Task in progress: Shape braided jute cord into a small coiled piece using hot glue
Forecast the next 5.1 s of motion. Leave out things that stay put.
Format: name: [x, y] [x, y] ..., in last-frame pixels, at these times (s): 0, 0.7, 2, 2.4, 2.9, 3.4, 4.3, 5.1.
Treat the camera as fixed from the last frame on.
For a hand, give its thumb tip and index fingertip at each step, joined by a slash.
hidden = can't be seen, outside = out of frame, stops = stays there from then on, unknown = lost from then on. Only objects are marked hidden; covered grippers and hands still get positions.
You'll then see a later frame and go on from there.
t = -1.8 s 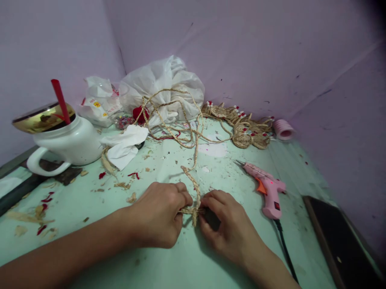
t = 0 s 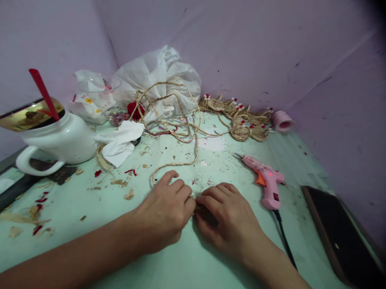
braided jute cord with coiled end: [195, 202] [196, 200] [198, 203] [199, 202] [196, 200] [192, 198] [205, 193] [199, 191]
left hand: [188, 209]/[187, 210] [190, 203]/[182, 207] [188, 205]/[187, 212] [190, 203]/[188, 208] [187, 200]/[188, 204] [183, 191]/[189, 191] [196, 213]/[200, 224] [202, 204]/[200, 203]
right hand: [200, 211]/[197, 211] [204, 205]/[201, 204] [206, 208]/[198, 206] [205, 208]/[198, 206] [201, 205]/[200, 207] [201, 204]/[198, 206] [212, 195]/[212, 195] [199, 199]/[199, 196]

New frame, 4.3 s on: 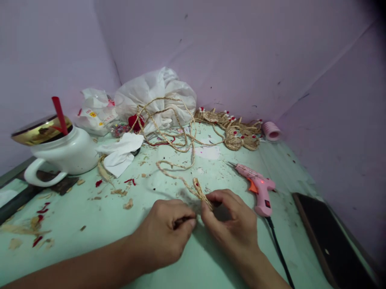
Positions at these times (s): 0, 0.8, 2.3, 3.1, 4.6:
braided jute cord with coiled end: [200, 201] [195, 199] [193, 208] [191, 202] [190, 197]
pink hot glue gun: [258, 182] [258, 182] [258, 182] [258, 182] [253, 174]
left hand: [192, 220]/[196, 231] [197, 211]/[196, 211] [190, 219]/[190, 226] [189, 209]/[187, 219] [187, 206]/[186, 214]
right hand: [207, 203]/[207, 203] [195, 207]/[195, 204] [217, 198]/[215, 192] [271, 178]/[269, 168] [245, 190]/[241, 185]

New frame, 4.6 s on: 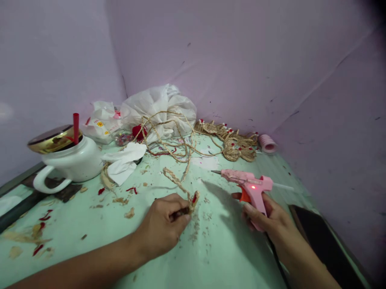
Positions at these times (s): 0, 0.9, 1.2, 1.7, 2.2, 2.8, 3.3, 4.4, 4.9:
pink hot glue gun: [250, 185] [243, 212] [243, 213] [243, 214] [244, 214] [250, 211] [256, 209] [253, 200] [249, 183]
left hand: [187, 215]/[186, 224] [188, 208]/[185, 219] [188, 209]/[187, 216] [188, 208]/[187, 215] [190, 209]/[189, 213] [190, 211]/[188, 217] [191, 212]/[188, 219] stops
right hand: [243, 201]/[239, 196] [244, 234]/[232, 224] [244, 233]/[232, 224] [244, 233]/[237, 234] [243, 233]/[239, 237] [248, 231]/[238, 225] [251, 229]/[247, 232] [252, 218]/[245, 225] [249, 191]/[248, 197]

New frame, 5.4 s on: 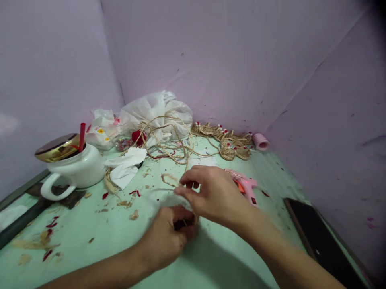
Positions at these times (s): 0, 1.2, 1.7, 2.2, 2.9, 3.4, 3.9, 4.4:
braided jute cord with coiled end: [192, 218] [193, 209] [189, 205] [191, 206] [193, 209] [192, 208] stops
left hand: [196, 230]/[195, 235] [197, 218]/[197, 217] [194, 209]/[190, 210] [193, 212]/[193, 220] [191, 217]/[184, 231] [193, 216]/[189, 225] [192, 212]/[189, 218] [189, 214]/[186, 224]
right hand: [178, 189]/[180, 188] [221, 218]/[225, 222] [221, 221]/[224, 225] [212, 176]/[217, 183] [206, 175]/[210, 180] [204, 170]/[203, 181] [195, 185]/[193, 184] [196, 185]/[196, 181]

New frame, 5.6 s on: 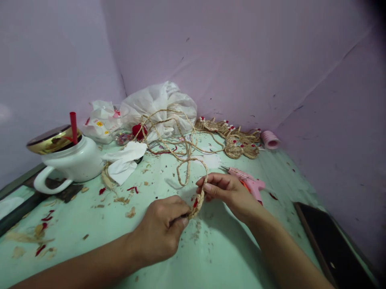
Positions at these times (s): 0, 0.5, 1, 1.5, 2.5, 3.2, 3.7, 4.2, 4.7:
braided jute cord with coiled end: [195, 209] [195, 209] [189, 219] [190, 222] [190, 222] [191, 220] [187, 222] [186, 221] [188, 217]
left hand: [185, 219]/[184, 229] [183, 218]/[183, 229] [176, 230]/[177, 229] [186, 235]/[185, 227] [184, 227]/[186, 227] [188, 226]/[187, 229] [181, 224]/[184, 226] [184, 224]/[184, 227] [185, 227]/[185, 227]
right hand: [201, 186]/[198, 187] [198, 187]/[197, 193] [200, 227]/[191, 214] [197, 226]/[190, 222] [194, 225]/[191, 225] [195, 225]/[191, 227] [195, 228]/[189, 220] [191, 224]/[187, 226] [191, 220]/[185, 222]

